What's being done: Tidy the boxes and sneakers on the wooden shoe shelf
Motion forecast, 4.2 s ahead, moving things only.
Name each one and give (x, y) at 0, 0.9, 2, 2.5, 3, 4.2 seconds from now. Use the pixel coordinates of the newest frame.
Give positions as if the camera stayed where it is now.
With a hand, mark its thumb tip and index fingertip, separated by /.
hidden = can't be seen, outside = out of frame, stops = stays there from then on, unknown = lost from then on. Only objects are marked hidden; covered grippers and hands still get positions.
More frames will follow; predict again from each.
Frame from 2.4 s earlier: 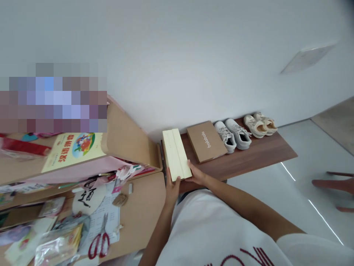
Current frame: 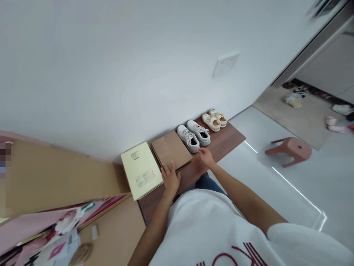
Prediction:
white sneaker with gray sole: (188, 138) (195, 133) (196, 135) stops
white sneaker with gray sole: (199, 133) hidden (208, 128) stops
left hand: (178, 174)/(173, 164) (198, 140)/(196, 141) unknown

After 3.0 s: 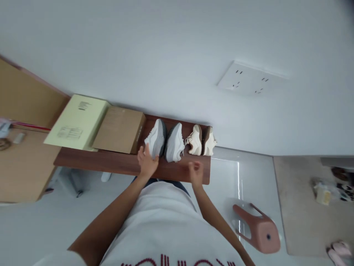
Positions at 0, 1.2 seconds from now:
left hand: (162, 156)/(153, 146) (112, 146)/(108, 136)
right hand: (182, 163)/(188, 159) (120, 146)/(141, 139)

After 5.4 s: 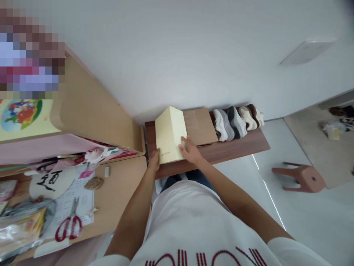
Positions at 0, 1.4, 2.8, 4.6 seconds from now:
pale yellow shoe box: (171, 135) (163, 137) stops
right hand: (178, 146)/(181, 138) (174, 149)/(178, 138) (207, 133)/(213, 124) (217, 132)/(213, 126)

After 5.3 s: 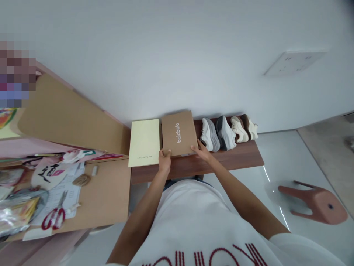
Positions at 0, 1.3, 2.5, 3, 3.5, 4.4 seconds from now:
white sneaker with gray sole: (210, 134) (210, 134) (208, 134) (207, 133) (203, 131) (201, 131)
white sneaker with gray sole: (226, 133) (226, 133) (224, 133) (223, 131) (221, 131) (217, 130)
right hand: (191, 145)/(195, 139) (187, 147)/(190, 141) (230, 149)/(232, 147) (230, 146)/(229, 145) (224, 146)/(223, 145) (218, 146)/(219, 143)

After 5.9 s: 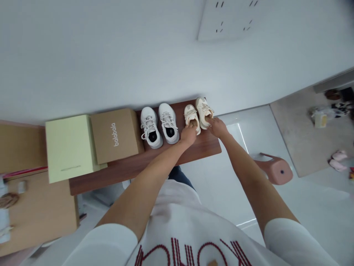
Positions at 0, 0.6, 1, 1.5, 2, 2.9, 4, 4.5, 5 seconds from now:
left hand: (196, 133)/(196, 131) (193, 129)/(193, 127) (192, 128)/(193, 127) (195, 127)/(197, 124) (163, 171)/(165, 173) (152, 139)/(151, 141) (162, 146)/(153, 140) (198, 129)/(195, 125) (194, 127)/(194, 126)
right hand: (208, 128)/(206, 123) (205, 127)/(202, 122) (204, 125)/(201, 123) (202, 123)/(200, 119) (185, 164)/(182, 161) (176, 135)/(181, 136) (192, 134)/(194, 135) (199, 124)/(203, 118) unknown

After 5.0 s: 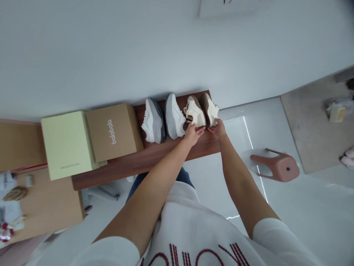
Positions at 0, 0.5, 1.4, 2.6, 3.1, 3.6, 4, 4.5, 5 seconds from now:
pale yellow shoe box: (68, 144) (68, 144) (68, 144) (68, 144) (68, 144) (71, 148) (70, 149) (53, 154) (66, 150)
brown balabala shoe box: (113, 132) (113, 132) (117, 133) (116, 136) (121, 135) stops
left hand: (195, 125)/(195, 123) (194, 141)/(192, 136) (101, 150)/(105, 146) (107, 164)/(102, 156) (47, 179)/(48, 172) (53, 166)/(64, 165) (45, 176)/(60, 169) (43, 191)/(47, 174) (70, 181)/(64, 170)

